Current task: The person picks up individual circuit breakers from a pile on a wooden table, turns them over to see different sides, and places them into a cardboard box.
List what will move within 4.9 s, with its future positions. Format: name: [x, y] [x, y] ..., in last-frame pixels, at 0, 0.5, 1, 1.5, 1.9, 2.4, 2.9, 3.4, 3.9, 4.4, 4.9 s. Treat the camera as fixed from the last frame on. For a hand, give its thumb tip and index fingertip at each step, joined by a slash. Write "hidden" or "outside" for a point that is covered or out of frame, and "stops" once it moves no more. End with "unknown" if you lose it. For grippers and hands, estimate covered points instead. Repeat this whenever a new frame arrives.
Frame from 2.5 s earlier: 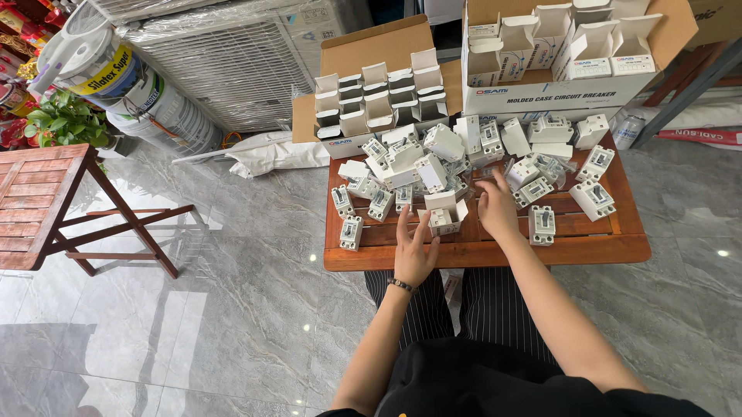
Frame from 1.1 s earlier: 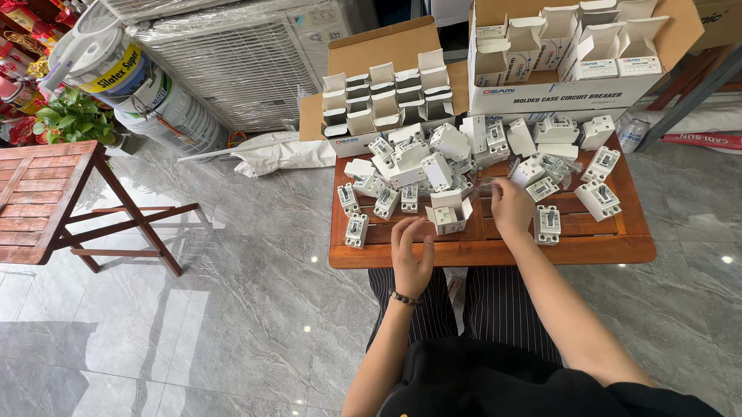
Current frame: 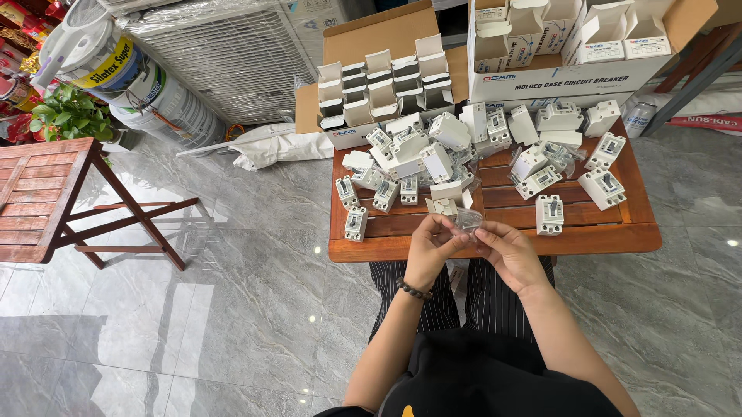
small clear bag of screws: [467, 221] [465, 235] [461, 230] [463, 227] [464, 228] [445, 212] [447, 211] [449, 211] hidden hidden hidden
left hand: [465, 234]/[451, 229] [459, 228]/[459, 224] [442, 224]/[450, 229] [456, 234]/[452, 233] [458, 233]/[454, 232] [449, 216]/[443, 199] [466, 205]/[458, 208] [416, 207]/[411, 197] [441, 212]/[443, 200] [440, 217]/[448, 206] [443, 221]/[448, 210]
right hand: [477, 231]/[472, 224] [473, 232]/[470, 225] [478, 232]/[471, 227] [467, 236]/[470, 226] [467, 239]/[463, 229] [473, 218]/[476, 208] [466, 208]/[470, 198] [472, 203]/[467, 199] [463, 208]/[457, 192] [464, 211]/[459, 201] [457, 217]/[457, 210]

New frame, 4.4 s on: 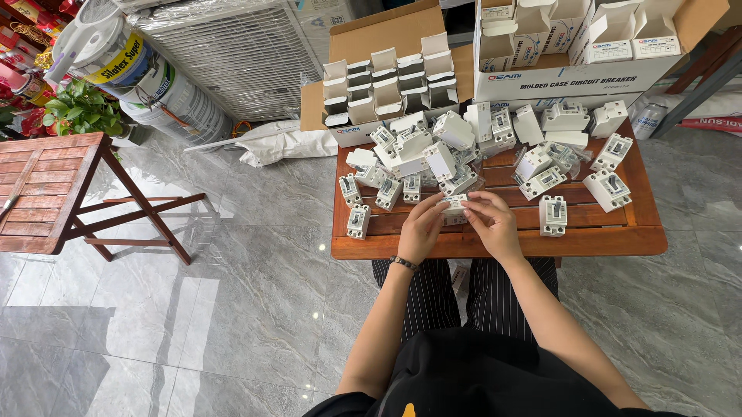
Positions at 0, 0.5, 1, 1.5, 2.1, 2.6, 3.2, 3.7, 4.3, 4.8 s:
small white breaker box: [454, 207] [451, 207] [451, 206] [571, 6] [560, 57] stops
small white breaker box: [497, 47] [497, 47] [497, 47] [497, 47] [497, 47] [493, 46] [537, 50] [498, 161] [498, 167] [497, 153]
left hand: [441, 215]/[450, 204] [444, 219]/[450, 208] [441, 226]/[417, 193] [444, 225]/[431, 196] [445, 225]/[433, 196] [446, 227]/[438, 197] [444, 229]/[436, 200] [443, 230]/[435, 202] [443, 229]/[436, 202] [445, 230]/[445, 211]
right hand: [466, 209]/[461, 199] [459, 215]/[458, 208] [451, 221]/[446, 198] [568, 22]/outside [565, 66]/[558, 50] [506, 66]/[501, 52] [573, 36]/[579, 27] [519, 152]/[520, 146] [505, 159]/[513, 158] [497, 157]/[514, 137]

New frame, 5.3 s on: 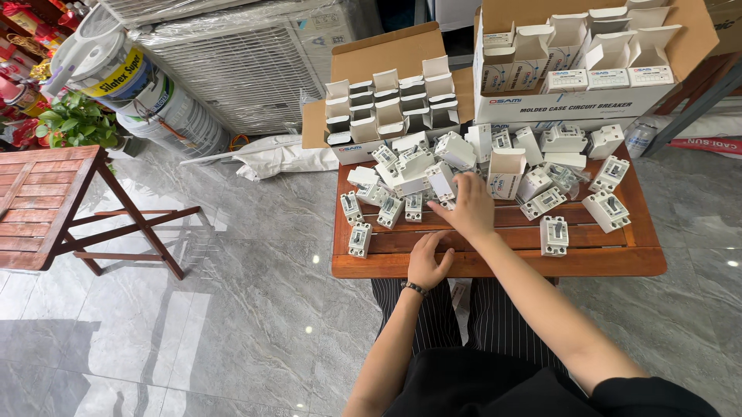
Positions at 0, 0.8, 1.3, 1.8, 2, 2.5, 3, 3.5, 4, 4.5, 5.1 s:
white circuit breaker: [442, 182] [463, 205] [476, 244] [477, 248] [476, 247] [475, 249] [475, 249] [478, 247] [478, 254] [473, 242] [475, 235]
left hand: [452, 247]/[451, 232] [447, 244]/[445, 225] [450, 235]/[455, 217] [449, 241]/[463, 230] [447, 240]/[461, 229] [482, 247]/[467, 230] [464, 245]/[473, 230] [470, 259]/[465, 233] [481, 265]/[477, 239] [470, 260]/[455, 236] [464, 258]/[459, 237]
right hand: [431, 202]/[455, 180] [477, 208]/[472, 200] [496, 220]/[480, 249] [487, 238]/[482, 236] [489, 236]/[480, 232] [493, 237]/[478, 235] [496, 236]/[481, 233] [459, 253]/[490, 217] [495, 240]/[482, 238] [480, 246]/[518, 212] [486, 242]/[493, 225]

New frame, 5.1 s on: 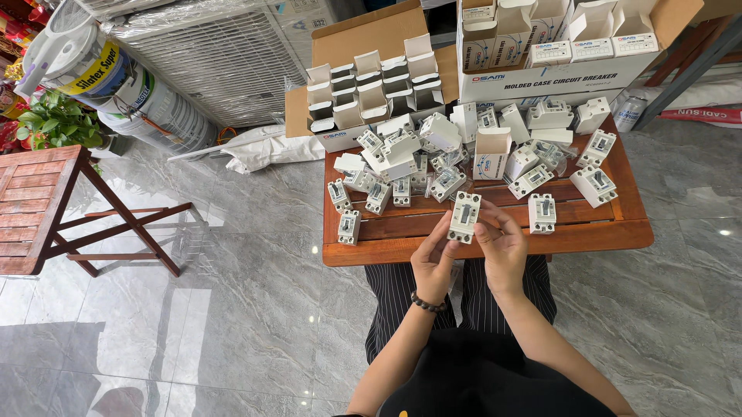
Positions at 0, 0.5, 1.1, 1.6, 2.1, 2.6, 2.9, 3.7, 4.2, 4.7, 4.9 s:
white circuit breaker: [464, 218] [464, 216] [458, 230] [464, 230] [463, 227] [458, 226] [460, 223] [465, 233] [463, 232] stops
left hand: [455, 241]/[448, 221] [458, 246]/[458, 234] [435, 240]/[418, 215] [437, 240]/[427, 213] [440, 240]/[430, 215] [434, 240]/[428, 217] [450, 244]/[433, 217] [460, 249]/[452, 239] [450, 245]/[431, 215] [439, 240]/[432, 217] [439, 240]/[431, 217]
right hand: [476, 224]/[482, 207] [451, 243]/[474, 211] [464, 248]/[473, 210] [483, 242]/[481, 200] [486, 246]/[485, 196] [486, 238]/[483, 209] [485, 226]/[477, 200] [476, 225]/[468, 211] [475, 233]/[476, 209] [482, 189]/[480, 177] [484, 170]/[489, 151]

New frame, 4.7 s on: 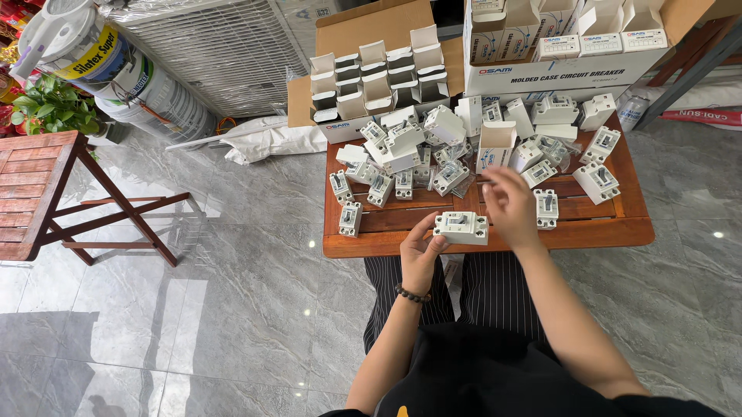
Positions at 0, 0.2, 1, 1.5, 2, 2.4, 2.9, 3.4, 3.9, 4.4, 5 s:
small white breaker box: [495, 148] [494, 148] [474, 203] [471, 213] [472, 214] [471, 213] [470, 211] [466, 211] [466, 210] [497, 173] [497, 172]
white circuit breaker: [461, 227] [461, 227] [464, 228] [457, 208] [460, 211] [461, 213] [463, 213] [462, 217] [461, 214] [492, 173] [492, 171]
left hand: [442, 235]/[435, 212] [441, 234]/[434, 212] [440, 230]/[443, 213] [451, 216]/[444, 197] [460, 220]/[459, 197] [464, 222]/[471, 199] [466, 223]/[473, 201] [462, 227]/[471, 212] [436, 204]/[439, 193] [428, 210]/[427, 198] [423, 210]/[433, 200]
right hand: [487, 184]/[484, 173] [489, 166]/[494, 147] [470, 228]/[471, 217] [467, 227]/[469, 225] [471, 229]/[476, 220] [469, 228]/[477, 222] [469, 229]/[477, 219] [470, 232]/[474, 222] [471, 227]/[470, 221] [500, 188]/[502, 183] [482, 204]/[480, 195]

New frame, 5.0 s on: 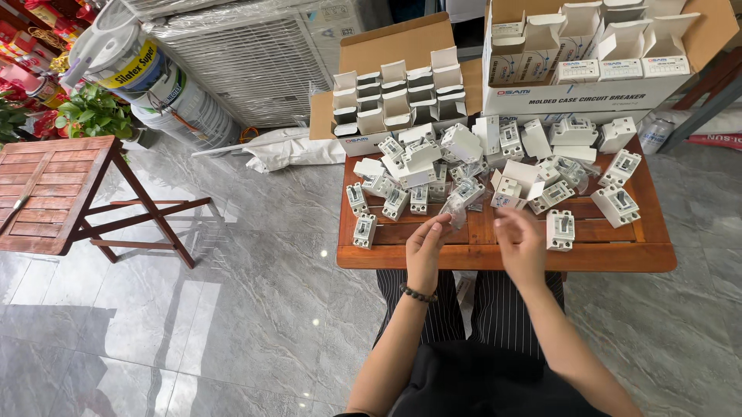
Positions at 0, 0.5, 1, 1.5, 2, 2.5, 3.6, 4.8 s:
small clear bag of screws: [453, 213] [473, 232] [471, 246] [481, 261] [482, 252] [478, 252] [481, 250] [482, 244]
left hand: [439, 224]/[449, 214] [456, 243]/[456, 228] [478, 250]/[475, 239] [477, 254]/[483, 257] [477, 259]/[477, 245] [465, 249]/[459, 243] [472, 246]/[474, 246] [478, 244]/[476, 240]
right hand: [498, 221]/[496, 211] [481, 247]/[480, 245] [486, 252]/[487, 245] [491, 261]/[490, 232] [488, 251]/[482, 238] [491, 251]/[482, 243] [486, 248]/[492, 237] [479, 253]/[482, 243]

